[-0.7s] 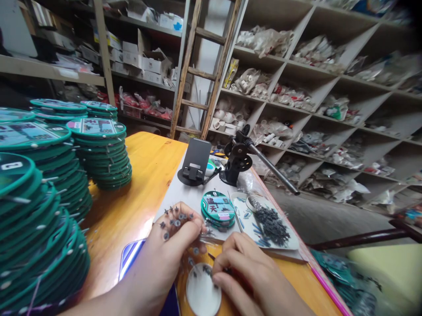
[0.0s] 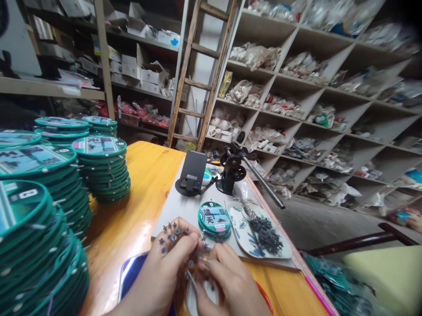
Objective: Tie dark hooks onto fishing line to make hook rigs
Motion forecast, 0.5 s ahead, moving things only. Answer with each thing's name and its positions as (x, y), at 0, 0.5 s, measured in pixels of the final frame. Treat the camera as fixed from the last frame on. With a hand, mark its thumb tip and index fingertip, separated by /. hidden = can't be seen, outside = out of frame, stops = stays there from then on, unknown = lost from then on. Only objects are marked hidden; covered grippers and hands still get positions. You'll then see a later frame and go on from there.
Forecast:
right hand: (206, 278)/(197, 278) (234, 258)/(228, 260)

